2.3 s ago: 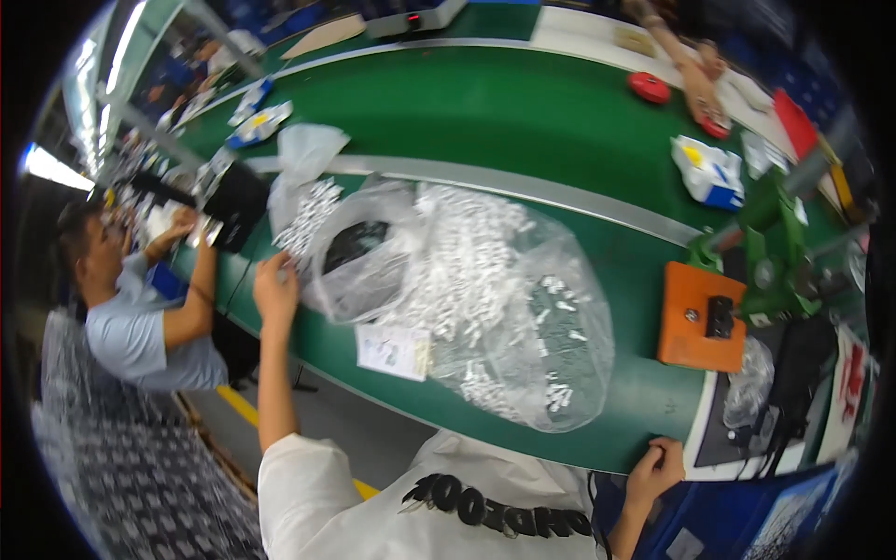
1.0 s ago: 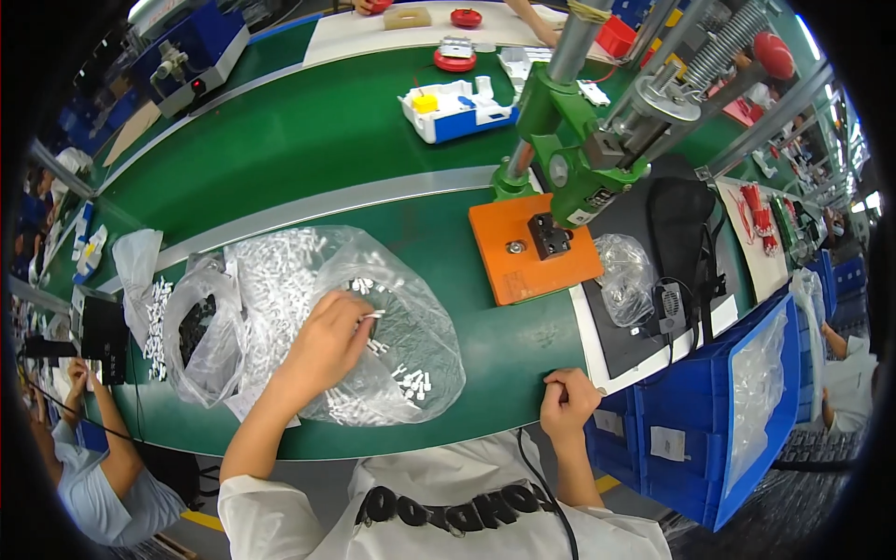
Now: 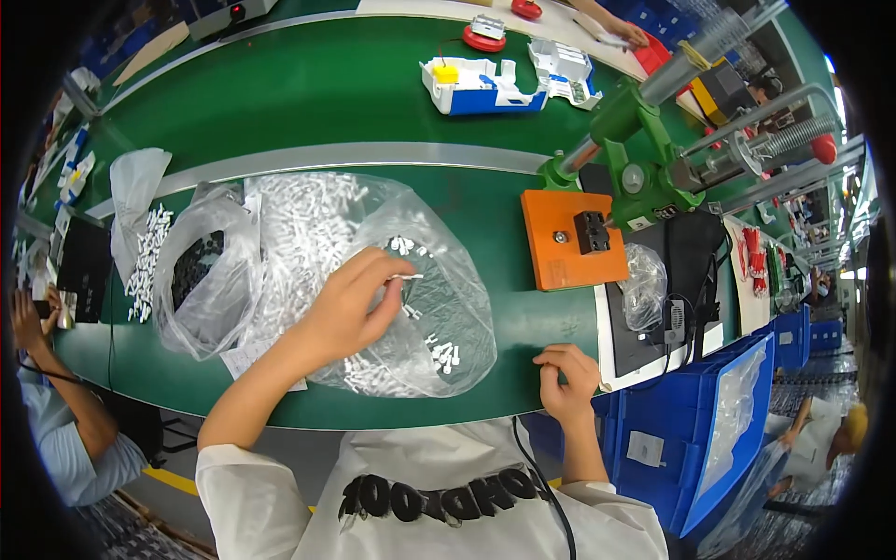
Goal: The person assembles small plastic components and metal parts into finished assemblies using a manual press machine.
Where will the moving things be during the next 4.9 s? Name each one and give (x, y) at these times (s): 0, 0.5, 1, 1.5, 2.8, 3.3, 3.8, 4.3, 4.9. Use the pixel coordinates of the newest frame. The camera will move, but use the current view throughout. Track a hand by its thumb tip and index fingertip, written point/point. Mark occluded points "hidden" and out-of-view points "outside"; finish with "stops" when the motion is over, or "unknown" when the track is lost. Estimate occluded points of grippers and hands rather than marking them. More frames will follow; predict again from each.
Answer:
small white plastic stem: (410, 277) hidden hidden hidden (406, 292) (410, 288) (409, 287) (409, 289) (412, 297)
left hand: (396, 286)/(407, 271) (397, 299)/(413, 276) (413, 318)/(424, 301) (429, 302)/(431, 285) (403, 301)/(405, 288) (400, 300)/(401, 292) (401, 303)/(401, 294) (397, 297)/(398, 287) (404, 305)/(408, 290)
right hand: (551, 359)/(544, 357) (519, 340)/(506, 342) (318, 315)/(300, 314) (222, 243)/(220, 237) (434, 284)/(431, 274) (429, 290)/(418, 279) (426, 295)/(419, 283) stops

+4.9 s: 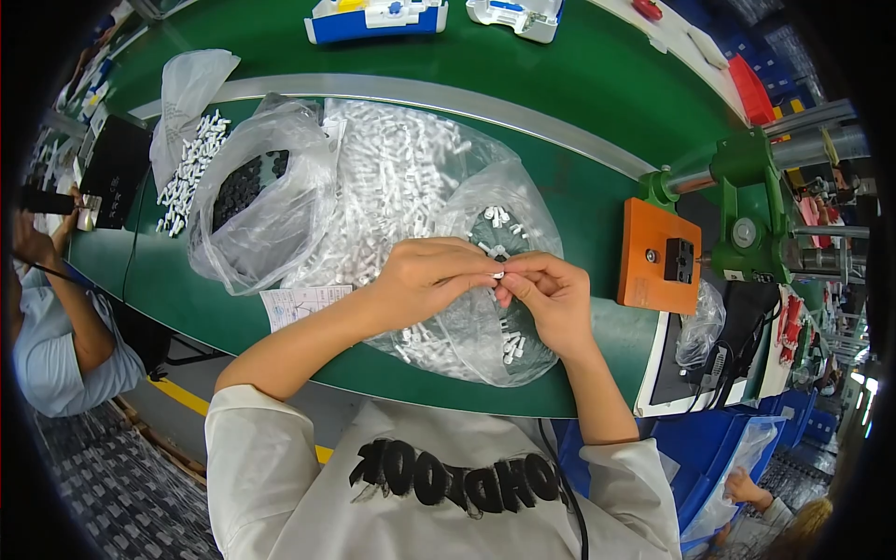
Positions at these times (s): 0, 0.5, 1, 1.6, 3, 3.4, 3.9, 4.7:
small white plastic stem: (497, 276) (491, 273) (494, 271) (502, 272) (499, 279) (502, 292) (507, 299) (509, 303)
left hand: (486, 282)/(495, 267) (489, 282)/(497, 263) (488, 279)/(496, 261) (489, 277)/(499, 263) (489, 285)/(499, 271) (493, 296)/(501, 282) (497, 302)/(504, 288) (492, 306)/(503, 292)
right hand: (505, 280)/(500, 268) (506, 285)/(502, 269) (502, 282)/(509, 273) (563, 296)/(571, 288) (672, 352)/(667, 354) (553, 345)/(546, 331) (533, 306)/(532, 296) (516, 311)/(523, 294)

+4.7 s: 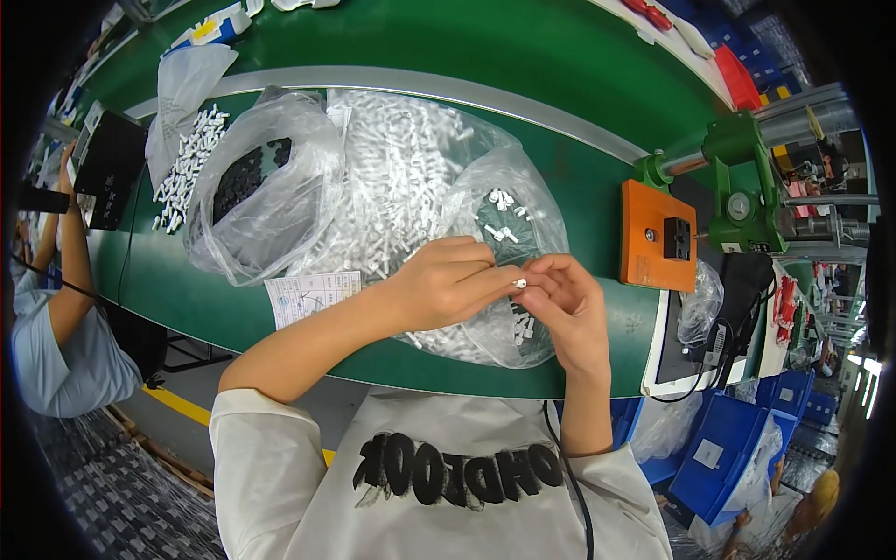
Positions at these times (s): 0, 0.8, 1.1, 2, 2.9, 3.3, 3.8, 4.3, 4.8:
small white plastic stem: (519, 283) (532, 272) (651, 249) (680, 238) (676, 237) (676, 237) (676, 237) (676, 237) hidden
metal press lever with red knob: (826, 248) (826, 248) (826, 248) (826, 248) (774, 290) (753, 304) (796, 319) (831, 250) (831, 250)
left hand: (500, 289)/(512, 274) (509, 277)/(514, 264) (627, 250)/(632, 245) (644, 239)/(651, 231) (476, 254)/(480, 252) (479, 257)/(484, 255) (473, 254)/(479, 252) (476, 250)/(485, 247) (479, 238)/(497, 228)
right hand: (525, 291)/(532, 274) (625, 343)/(625, 339) (609, 350)/(612, 350) (607, 348)/(614, 348) unknown

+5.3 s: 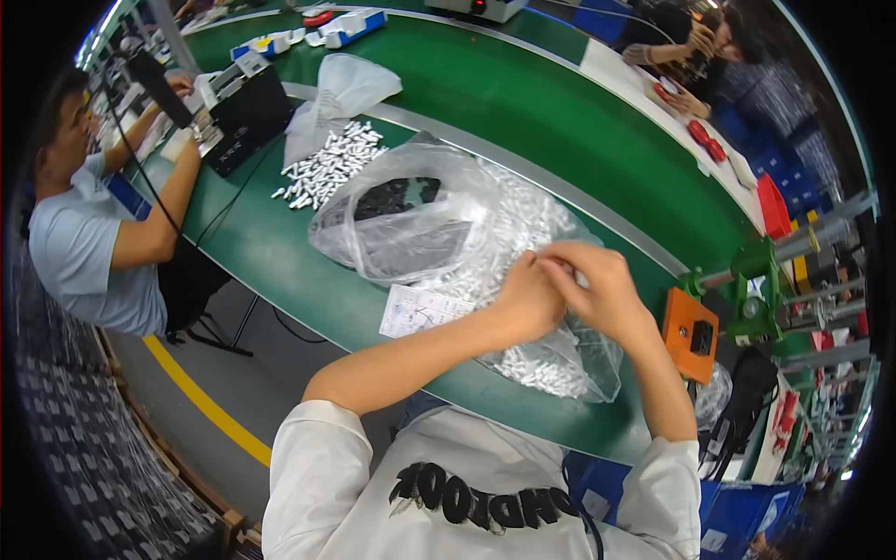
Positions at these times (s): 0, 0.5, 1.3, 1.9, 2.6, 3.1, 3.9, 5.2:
small white plastic stem: hidden hidden (563, 317) (550, 348) (528, 323) (546, 330) hidden hidden
left hand: (562, 299)/(565, 284) (563, 302)/(568, 290) (576, 322)/(596, 297) (568, 351)/(579, 333) (540, 326)/(552, 308) (558, 327)/(576, 315) (572, 327)/(583, 316) (571, 297)/(579, 288)
right hand: (548, 264)/(548, 252) (492, 196)/(475, 164) (582, 331)/(582, 316) (575, 359)/(579, 352) (589, 342)/(602, 342) (577, 364)/(589, 362) (419, 218)/(397, 206) (564, 241)/(560, 229)

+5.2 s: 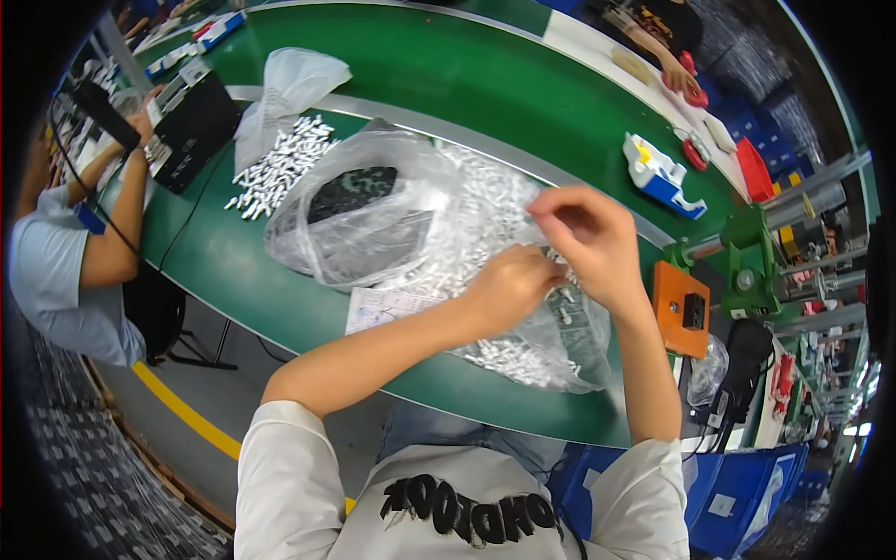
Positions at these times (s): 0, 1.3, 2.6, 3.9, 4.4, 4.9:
small white plastic stem: hidden (603, 310) (589, 306) (579, 293) (586, 299) (599, 303)
small black plastic clip: (532, 210) (612, 313) (597, 311) hidden hidden hidden
thin metal pin: hidden hidden hidden hidden (698, 392) (642, 316)
left hand: (555, 284)/(563, 273) (600, 315)/(604, 304) (588, 314)/(594, 303) (577, 301)/(583, 292) (582, 308)/(587, 300) (596, 312)/(604, 298)
right hand: (543, 225)/(537, 212) (616, 319)/(622, 317) (602, 318)/(610, 319) (691, 376)/(693, 379) (710, 382)/(705, 378) (645, 319)/(642, 294)

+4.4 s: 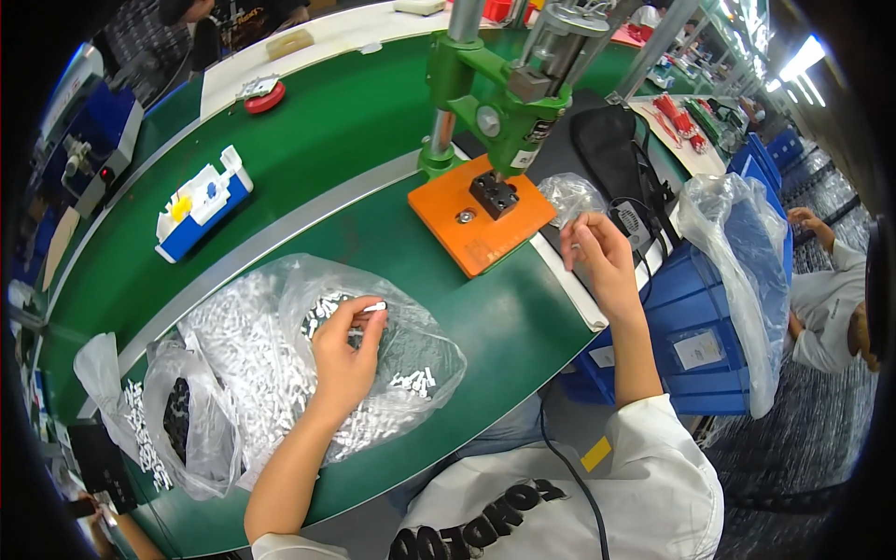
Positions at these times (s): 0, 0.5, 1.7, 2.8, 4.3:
small white plastic stem: (375, 307) (379, 306) (398, 321) hidden (384, 281)
small black plastic clip: hidden hidden (402, 314) hidden (391, 280)
thin metal pin: (575, 248) (412, 283) (404, 320) hidden hidden
left hand: (379, 318)/(377, 305) (385, 315)/(378, 297) (399, 333)/(389, 316) (400, 351)/(400, 319) (383, 291)/(375, 284)
right hand: (578, 227)/(570, 228) (418, 283)/(393, 265) (411, 323)/(397, 302) (423, 336)/(395, 315) (414, 388)/(411, 387)

